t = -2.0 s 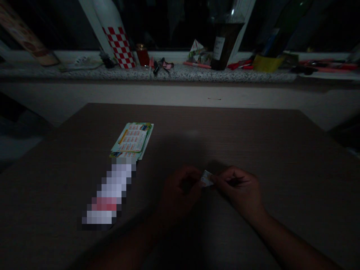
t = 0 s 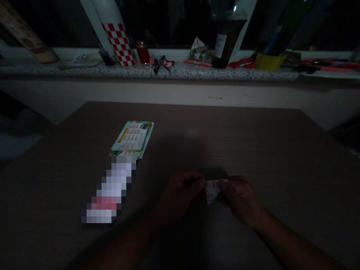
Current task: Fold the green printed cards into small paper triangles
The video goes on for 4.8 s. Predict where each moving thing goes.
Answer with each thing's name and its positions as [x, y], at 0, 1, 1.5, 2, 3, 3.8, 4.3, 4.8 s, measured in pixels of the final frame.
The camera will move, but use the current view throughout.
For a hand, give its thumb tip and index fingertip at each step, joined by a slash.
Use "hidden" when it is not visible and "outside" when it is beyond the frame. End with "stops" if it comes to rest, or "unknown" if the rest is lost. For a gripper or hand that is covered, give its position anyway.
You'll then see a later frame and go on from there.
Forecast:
folded green printed card: [214, 188] [202, 184] [208, 186] [208, 185] [206, 178] [207, 184] [207, 185] [206, 188]
left hand: [207, 181]/[206, 188] [193, 173]/[197, 176] [201, 191]/[205, 190] [199, 188]/[204, 190] [199, 183]/[196, 184] [204, 190]/[203, 189] [202, 191]/[204, 189] [203, 194]/[205, 193]
right hand: [219, 183]/[221, 205] [216, 190]/[209, 188] [216, 192]/[212, 192] [214, 191]/[209, 188] [218, 184]/[212, 180] [214, 191]/[210, 188] [214, 193]/[210, 191] [213, 195]/[208, 194]

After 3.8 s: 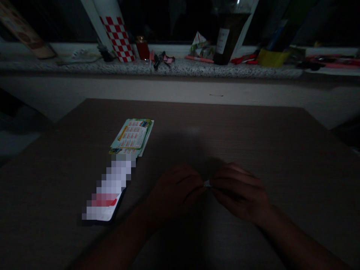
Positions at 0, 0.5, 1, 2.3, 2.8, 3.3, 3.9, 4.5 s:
left hand: [204, 189]/[203, 188] [202, 190]/[204, 188] [203, 193]/[205, 192] [200, 188]/[203, 189] [199, 188]/[204, 187] [203, 187]/[207, 182] [205, 188]/[212, 176] [204, 186]/[209, 177]
right hand: [215, 190]/[210, 187] [215, 192]/[210, 189] [214, 194]/[208, 193] [216, 188]/[213, 188] [216, 191]/[211, 182] [215, 183]/[213, 179] [212, 183]/[208, 174] [212, 187]/[207, 176]

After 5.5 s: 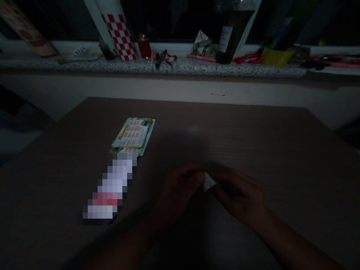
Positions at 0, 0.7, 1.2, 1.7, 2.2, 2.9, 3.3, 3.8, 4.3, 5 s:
folded green printed card: [209, 182] [217, 194] [216, 197] [216, 198] [211, 189] [207, 184] [209, 188] [212, 188] [209, 190] [203, 177]
left hand: [204, 175]/[206, 169] [218, 200]/[214, 188] [219, 209]/[215, 193] [218, 211]/[215, 198] [213, 198]/[212, 191] [212, 182]/[207, 187] [215, 187]/[210, 192] [210, 187]/[203, 202] [209, 181]/[204, 202] [204, 167]/[198, 184]
right hand: [216, 186]/[212, 181] [212, 191]/[216, 191] [211, 196]/[220, 196] [212, 200]/[219, 197] [212, 197]/[213, 193] [211, 190]/[207, 193] [216, 189]/[217, 204] [216, 182]/[224, 202] [211, 185]/[224, 202] [204, 177]/[214, 191]

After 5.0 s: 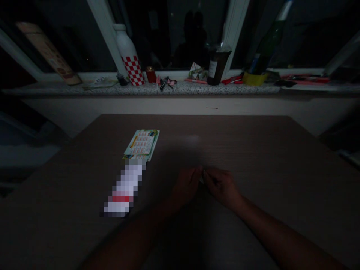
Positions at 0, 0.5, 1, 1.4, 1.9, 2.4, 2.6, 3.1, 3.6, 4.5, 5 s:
folded green printed card: [201, 175] [199, 168] [200, 171] [203, 182] [201, 173] [200, 173] [201, 174] [201, 175] [201, 169] [205, 182] [212, 172]
left hand: [202, 167]/[198, 182] [201, 171]/[198, 186] [200, 170]/[201, 183] [202, 174]/[203, 188] [198, 168]/[200, 182] [197, 168]/[198, 184] [198, 169]/[198, 185] [198, 167]/[199, 182] [198, 170]/[197, 175] [201, 175]/[200, 182] [203, 178]/[202, 182]
right hand: [202, 175]/[211, 187] [202, 171]/[205, 182] [202, 175]/[206, 186] [203, 172]/[207, 185] [200, 174]/[204, 185] [201, 173]/[202, 184] [203, 172]/[204, 185] [205, 173]/[203, 184] [204, 172]/[200, 179] [206, 174]/[206, 179] [216, 161]/[214, 166]

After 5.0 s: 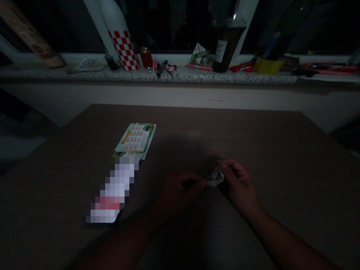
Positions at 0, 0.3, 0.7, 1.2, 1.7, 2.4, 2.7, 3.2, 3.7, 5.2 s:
folded green printed card: [215, 176] [219, 178] [218, 183] [208, 185] [208, 187] [199, 191] [204, 184] [205, 186] [206, 184] [205, 179]
left hand: [205, 182]/[203, 187] [210, 195]/[210, 197] [217, 199]/[213, 203] [207, 182]/[203, 192] [207, 182]/[205, 193] [202, 182]/[201, 190] [199, 178]/[202, 184] [204, 188]/[208, 191] [206, 187]/[208, 191] [202, 178]/[203, 180]
right hand: [221, 163]/[218, 168] [227, 161]/[224, 169] [220, 168]/[220, 173] [211, 179]/[209, 191] [210, 182]/[209, 198] [210, 185]/[205, 174] [213, 187]/[210, 187] [213, 191]/[210, 190] [211, 190]/[209, 192] [211, 179]/[203, 176]

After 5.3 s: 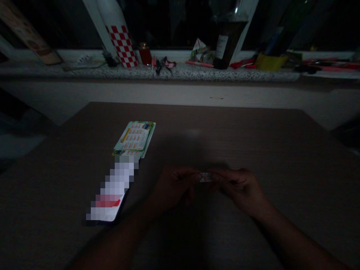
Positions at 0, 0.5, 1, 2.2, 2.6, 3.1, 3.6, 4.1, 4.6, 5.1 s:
folded green printed card: [205, 177] [206, 179] [209, 171] [202, 177] [197, 175] [178, 152] [169, 141] stops
left hand: [202, 176]/[204, 180] [206, 187]/[205, 175] [207, 183]/[206, 178] [202, 180]/[202, 183] [200, 177]/[200, 180] [177, 156]/[178, 152] [138, 152]/[143, 142] [139, 150]/[140, 149] [140, 139]/[137, 143] [135, 130]/[134, 132]
right hand: [213, 178]/[203, 174] [214, 176]/[203, 175] [208, 179]/[205, 181] [209, 180]/[210, 181] [203, 185]/[196, 177] [185, 156]/[183, 158] [174, 143]/[171, 144] [182, 146]/[181, 143] [186, 154]/[183, 150] [191, 163]/[187, 157]

